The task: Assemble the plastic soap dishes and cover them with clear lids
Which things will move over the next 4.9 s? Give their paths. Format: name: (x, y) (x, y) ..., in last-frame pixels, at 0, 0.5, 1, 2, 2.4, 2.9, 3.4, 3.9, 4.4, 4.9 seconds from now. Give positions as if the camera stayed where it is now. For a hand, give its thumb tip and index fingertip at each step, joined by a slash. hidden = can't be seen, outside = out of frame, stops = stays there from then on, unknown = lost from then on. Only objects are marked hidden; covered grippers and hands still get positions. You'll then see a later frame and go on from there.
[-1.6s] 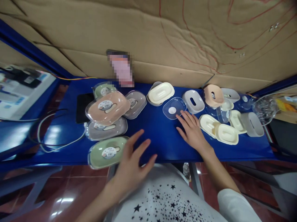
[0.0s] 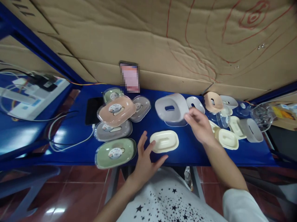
gray slotted soap dish shell: (172, 109) (167, 140) (167, 140) (171, 143) (171, 145) (170, 139) (163, 97) (160, 95) stops
clear lid with sticker: (176, 123) (176, 123) (176, 123) (171, 140) (171, 142) (170, 137) (163, 95) (160, 93) stops
light gray slotted soap dish shell: (196, 105) (196, 105) (196, 105) (196, 105) (196, 105) (196, 105) (196, 105) (189, 110) (168, 127) (176, 128)
cream soap dish tray: (214, 128) (214, 128) (214, 128) (214, 128) (214, 128) (214, 128) (214, 128) (214, 128) (202, 128) (180, 137)
left hand: (164, 154)/(155, 141) (168, 154)/(167, 139) (163, 152)/(166, 139) (166, 155)/(165, 135) (167, 156)/(165, 135) (167, 156)/(163, 133) (166, 154)/(162, 134) (163, 149)/(165, 135) (163, 141)/(166, 134) (169, 138)/(175, 134)
right hand: (180, 115)/(180, 120) (182, 148)/(183, 133) (180, 139)/(175, 128) (182, 133)/(174, 130) (177, 143)/(170, 132) (173, 148)/(167, 132) (165, 104)/(164, 91) (185, 123)/(182, 114) (191, 142)/(190, 129) (181, 145)/(179, 134)

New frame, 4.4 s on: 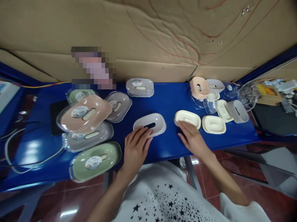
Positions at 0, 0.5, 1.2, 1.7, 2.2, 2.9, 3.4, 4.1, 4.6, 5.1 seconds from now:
light gray slotted soap dish shell: (149, 125) (159, 124) (157, 127) (151, 136) (153, 136) (155, 138) (161, 127) (167, 89) stops
cream soap dish tray: (187, 120) (162, 135) hidden hidden hidden hidden hidden hidden hidden hidden
clear lid with sticker: (210, 106) (210, 106) (210, 106) (210, 107) (220, 106) (155, 137) (161, 125) (167, 86) stops
cream soap dish tray: (214, 125) (214, 125) (214, 125) (214, 125) (214, 125) (214, 125) (214, 125) (212, 126) (152, 123) hidden
peach slotted soap dish shell: (200, 88) (200, 88) (200, 88) (200, 88) (200, 88) (200, 88) (200, 88) (200, 88) (198, 89) (158, 134)
left hand: (149, 139)/(152, 131) (155, 135)/(161, 129) (150, 139)/(154, 132) (150, 147)/(149, 142) (151, 146)/(151, 140) (155, 150)/(145, 128) (154, 147)/(146, 127) (151, 145)/(151, 130) (158, 146)/(161, 138) (148, 146)/(148, 132)
right hand: (180, 135)/(177, 122) (169, 139)/(165, 129) (167, 140)/(161, 134) (200, 107)/(210, 97) (209, 108)/(219, 99) (161, 150)/(152, 143) (167, 137)/(160, 128) (209, 129)/(210, 123) (194, 96)/(199, 88) (171, 145)/(163, 137)

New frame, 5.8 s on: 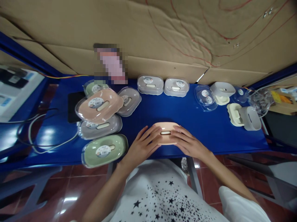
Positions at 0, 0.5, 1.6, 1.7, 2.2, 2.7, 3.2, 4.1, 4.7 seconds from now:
peach slotted soap dish shell: (165, 133) (169, 133) (161, 132) (161, 132) (160, 128) (160, 128) (162, 127) (151, 104) (151, 104)
clear lid with sticker: (204, 95) (204, 95) (204, 95) (203, 94) (169, 131) (160, 127) (162, 126) (152, 102) (152, 102)
clear lid with sticker: (207, 102) (207, 102) (207, 102) (207, 102) (207, 102) (207, 102) (207, 102) (168, 130) (161, 131)
light gray slotted soap dish shell: (223, 89) (223, 89) (223, 89) (223, 89) (223, 89) (223, 89) (223, 89) (223, 89) (206, 102)
cream soap dish tray: (222, 99) (222, 99) (222, 99) (222, 99) (222, 99) (222, 99) (222, 99) (222, 99) (209, 106)
left hand: (158, 144)/(163, 138) (160, 145)/(168, 142) (155, 143)/(161, 138) (155, 142)/(161, 136) (156, 139)/(154, 126) (157, 141)/(156, 127) (156, 138)/(157, 126) (167, 135)/(172, 124) (155, 142)/(159, 133)
right hand: (176, 144)/(168, 138) (182, 142)/(172, 138) (195, 108)/(205, 97) (197, 101)/(209, 94) (176, 145)/(173, 131) (171, 139)/(162, 129) (172, 136)/(168, 121) (214, 107)/(219, 97) (203, 113)/(201, 108)

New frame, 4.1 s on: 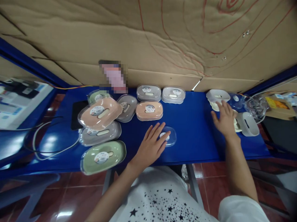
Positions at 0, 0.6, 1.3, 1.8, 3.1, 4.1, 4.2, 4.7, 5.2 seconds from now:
clear lid with sticker: (165, 136) (158, 138) (147, 132) (148, 131) (170, 137) (193, 110) (199, 104) stops
light gray slotted soap dish shell: (218, 96) (202, 108) (184, 130) (180, 134) (170, 139) (193, 112) (199, 106) stops
cream soap dish tray: (215, 106) (204, 112) (200, 113) (180, 132) hidden hidden hidden hidden hidden
cream soap dish tray: (237, 125) (237, 125) (237, 125) (237, 125) (237, 125) (237, 125) (237, 125) (218, 130) (174, 139)
left hand: (164, 141)/(169, 131) (153, 149)/(157, 140) (160, 149)/(165, 141) (172, 144)/(177, 139) (171, 150)/(173, 138) (158, 147)/(161, 136) (157, 147)/(161, 137) (164, 149)/(169, 142) (165, 151)/(170, 146)
right hand: (211, 113)/(214, 103) (199, 119)/(197, 114) (202, 122)/(199, 117) (192, 142)/(201, 125) (176, 151)/(182, 132) (199, 123)/(204, 109) (208, 119)/(218, 106) (210, 137)/(213, 128) (235, 128)/(241, 123)

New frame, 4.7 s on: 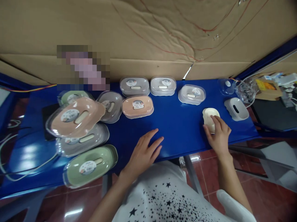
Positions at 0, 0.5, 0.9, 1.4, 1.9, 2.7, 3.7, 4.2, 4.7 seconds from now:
cream soap dish tray: (211, 120) (167, 135) (154, 133) hidden hidden hidden hidden hidden hidden
gray slotted soap dish shell: (237, 109) (235, 108) (176, 127) (156, 133) (155, 131) (157, 135) (159, 135) stops
clear lid with sticker: (227, 86) (227, 86) (227, 86) (227, 86) (224, 91) (173, 115) (159, 133) stops
crumpled clear plastic wrap: (246, 91) (246, 91) (246, 91) (246, 91) (246, 91) (246, 91) (239, 91) hidden hidden
left hand: (158, 146)/(163, 138) (160, 148)/(165, 142) (152, 147)/(149, 131) (153, 145)/(152, 133) (152, 143)/(151, 132) (153, 147)/(149, 129) (152, 146)/(153, 130) (153, 146)/(153, 130) (153, 147)/(154, 132)
right hand: (204, 127)/(206, 118) (227, 115)/(233, 109) (183, 140)/(176, 134) (176, 135)/(168, 131) (218, 99)/(223, 94) (176, 128)/(178, 112) (227, 88)/(237, 86) unknown

